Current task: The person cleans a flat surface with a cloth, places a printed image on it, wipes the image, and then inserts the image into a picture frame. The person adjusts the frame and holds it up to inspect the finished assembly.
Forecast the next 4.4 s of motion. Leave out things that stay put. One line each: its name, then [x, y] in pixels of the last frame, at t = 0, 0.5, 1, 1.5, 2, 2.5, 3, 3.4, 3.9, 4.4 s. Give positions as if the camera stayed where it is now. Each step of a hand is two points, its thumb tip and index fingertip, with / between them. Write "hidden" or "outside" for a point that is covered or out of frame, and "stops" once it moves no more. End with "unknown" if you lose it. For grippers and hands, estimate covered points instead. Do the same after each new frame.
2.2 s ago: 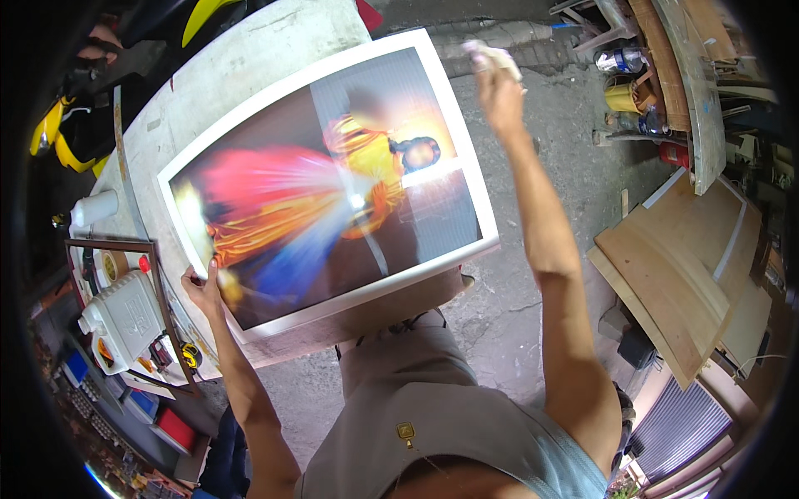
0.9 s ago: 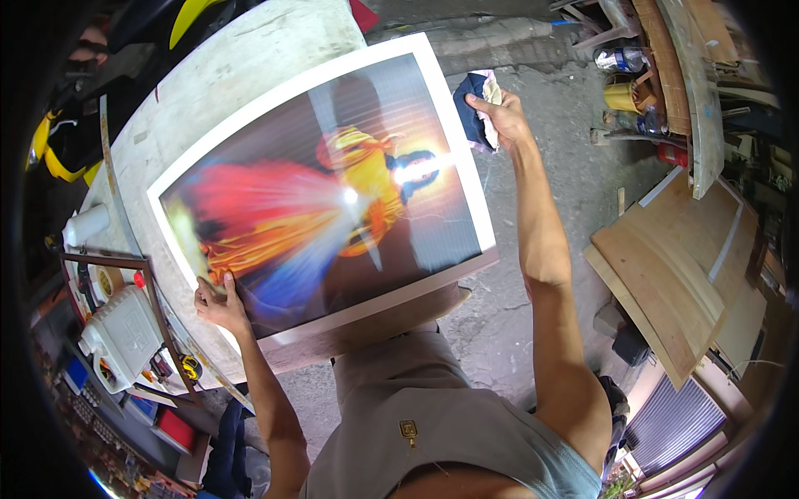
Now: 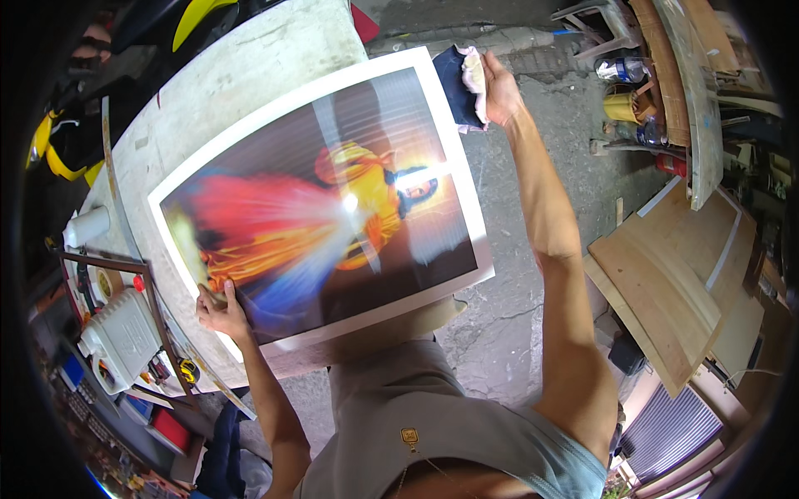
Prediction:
navy and white cloth: [463, 87] [471, 116] [466, 106] [503, 101] [503, 168] [485, 172] [469, 87] [454, 73] [547, 99] [537, 261]
left hand: [228, 284]/[199, 285] [228, 283]/[200, 285] [228, 284]/[200, 286] [231, 281]/[199, 287] [225, 268]/[199, 287] [216, 277]/[193, 289] [254, 356]/[224, 338] [254, 359]/[231, 340] [252, 357]/[231, 340] [245, 348]/[227, 334]
right hand: [478, 52]/[455, 55] [464, 91]/[461, 93] [450, 90]/[479, 57] [494, 67]/[495, 73] [485, 137]/[483, 135] [464, 147]/[467, 141] [442, 71]/[433, 37] [425, 59]/[423, 39] [484, 97]/[474, 66] [486, 267]/[491, 246]

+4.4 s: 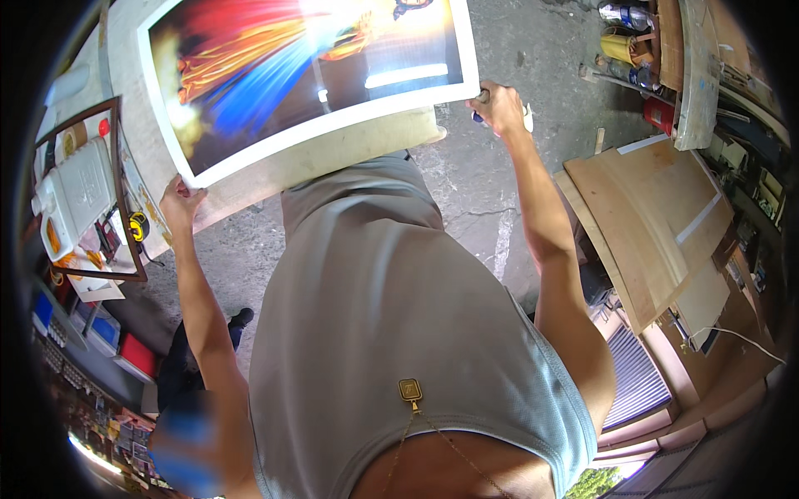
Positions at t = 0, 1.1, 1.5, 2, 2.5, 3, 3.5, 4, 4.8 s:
religious print with white border: [306, 50] [294, 33] stops
navy and white cloth: [522, 117] [269, 137] [179, 208] [162, 233] [154, 225] stops
brown wooden picture frame: [85, 193] [85, 193] [85, 191] [72, 207] [45, 226] [262, 18] [291, 36] [301, 34] [300, 32]
left hand: [201, 193]/[185, 179] [221, 193]/[191, 198] [132, 257]/[137, 268] [107, 282]/[120, 278] [128, 320]/[122, 311] [155, 204]/[163, 190] [203, 180]/[209, 169] [215, 181]/[220, 174] [202, 180]/[174, 194]
right hand: [470, 105]/[477, 88] [259, 128]/[237, 103] [174, 193]/[165, 177] [127, 224]/[132, 225] [119, 174]/[130, 183] [483, 1]/[474, 15] [471, 7]/[471, 23] [471, 8]/[481, 17] [460, 5]/[476, 15]

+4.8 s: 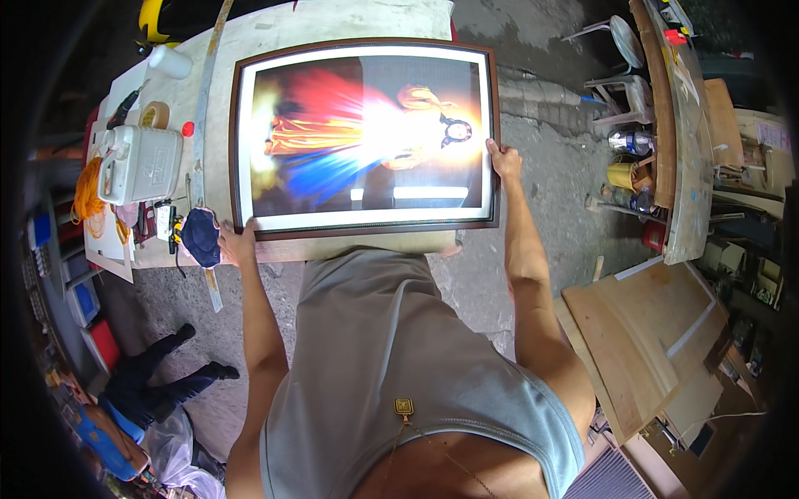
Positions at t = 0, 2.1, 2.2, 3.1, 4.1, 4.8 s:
religious print with white border: [366, 133] [366, 133] [366, 133] [373, 138] [376, 157] [375, 158]
brown wooden picture frame: [366, 135] [367, 155] [367, 153] [371, 146] [371, 167] [374, 165]
left hand: [250, 223]/[221, 222] [243, 222]/[229, 215] [241, 205]/[226, 196] [215, 87]/[223, 71] [222, 80]/[220, 70] [225, 82]/[223, 70]
right hand: [487, 140]/[498, 149] [510, 150]/[507, 155] [510, 136]/[508, 141] [493, 56]/[483, 64] [483, 74]/[483, 76] [487, 73]/[488, 75]

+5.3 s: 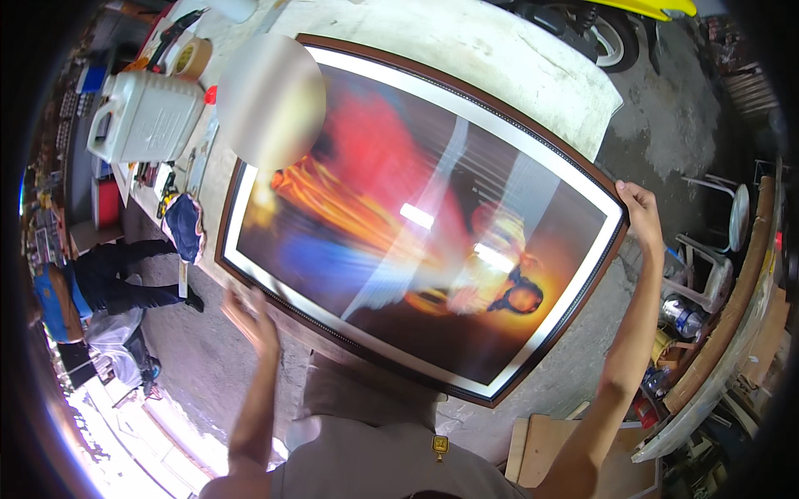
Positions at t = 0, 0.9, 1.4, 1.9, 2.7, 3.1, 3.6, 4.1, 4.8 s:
religious print with white border: [412, 222] [425, 219] [419, 231] [434, 231] [446, 255] [454, 253] [469, 250] stops
brown wooden picture frame: [412, 222] [425, 219] [419, 231] [434, 231] [446, 255] [454, 253] [469, 250] stops
left hand: [260, 288]/[230, 278] [442, 408]/[440, 405] [435, 388]/[440, 373] [435, 399]/[437, 384] [420, 420]/[422, 406] [420, 420]/[424, 406] [427, 414]/[431, 399] [437, 408]/[436, 394] [450, 400]/[437, 386]
right hand: [618, 188]/[613, 192] [555, 355]/[555, 350] [594, 163]/[580, 174] [599, 174]/[588, 184] [603, 177]/[589, 184] [604, 172]/[580, 169] [603, 165]/[578, 162] [603, 159]/[579, 154] [608, 151]/[584, 137]

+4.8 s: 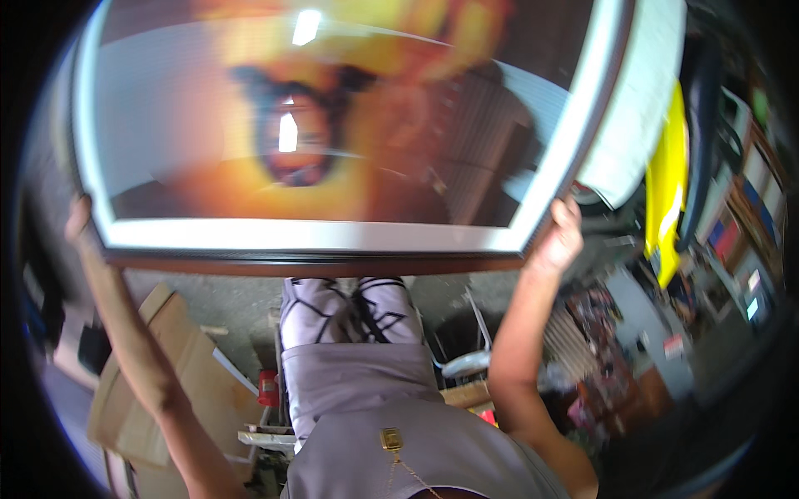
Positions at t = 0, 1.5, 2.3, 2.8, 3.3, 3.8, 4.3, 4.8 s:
religious print with white border: [325, 25] outside outside outside outside outside outside outside
brown wooden picture frame: [325, 25] outside outside outside outside outside outside outside
left hand: [87, 200]/[99, 166] [140, 119]/[159, 112] [395, 101]/[388, 94] [434, 204]/[428, 183] [370, 211]/[362, 211] [92, 177]/[128, 166] [108, 123]/[134, 128] [103, 129]/[129, 121]
right hand: [553, 208]/[546, 168] [510, 150]/[501, 133] [422, 239]/[419, 233] [488, 308]/[486, 301] [443, 267]/[440, 263] [554, 178]/[527, 170] [538, 148]/[515, 138] [540, 146]/[512, 138]

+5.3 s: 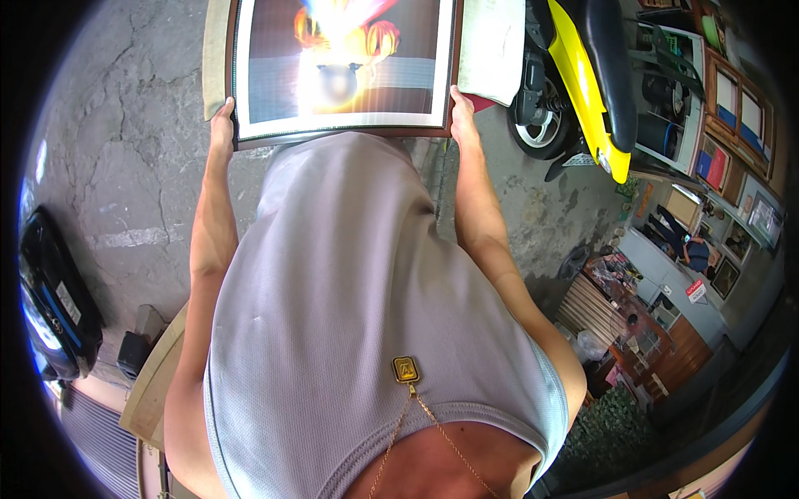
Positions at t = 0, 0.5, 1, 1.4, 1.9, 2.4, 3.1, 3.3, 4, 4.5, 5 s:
left hand: [229, 98]/[238, 102] [229, 98]/[237, 101] [229, 98]/[238, 101] [230, 96]/[241, 100] [232, 96]/[242, 99] [232, 96]/[240, 97] [227, 97]/[236, 85] [227, 97]/[237, 74] [223, 64]/[235, 52] [225, 20]/[242, 32] [228, 8]/[242, 21]
right hand: [453, 85]/[441, 88] [453, 85]/[440, 89] [455, 85]/[442, 88] [456, 84]/[445, 88] [457, 85]/[446, 89] [456, 86]/[447, 87] [465, 88]/[457, 80] [463, 88]/[454, 83] [461, 66]/[455, 62] [465, 36]/[452, 39] [463, 15]/[451, 17]

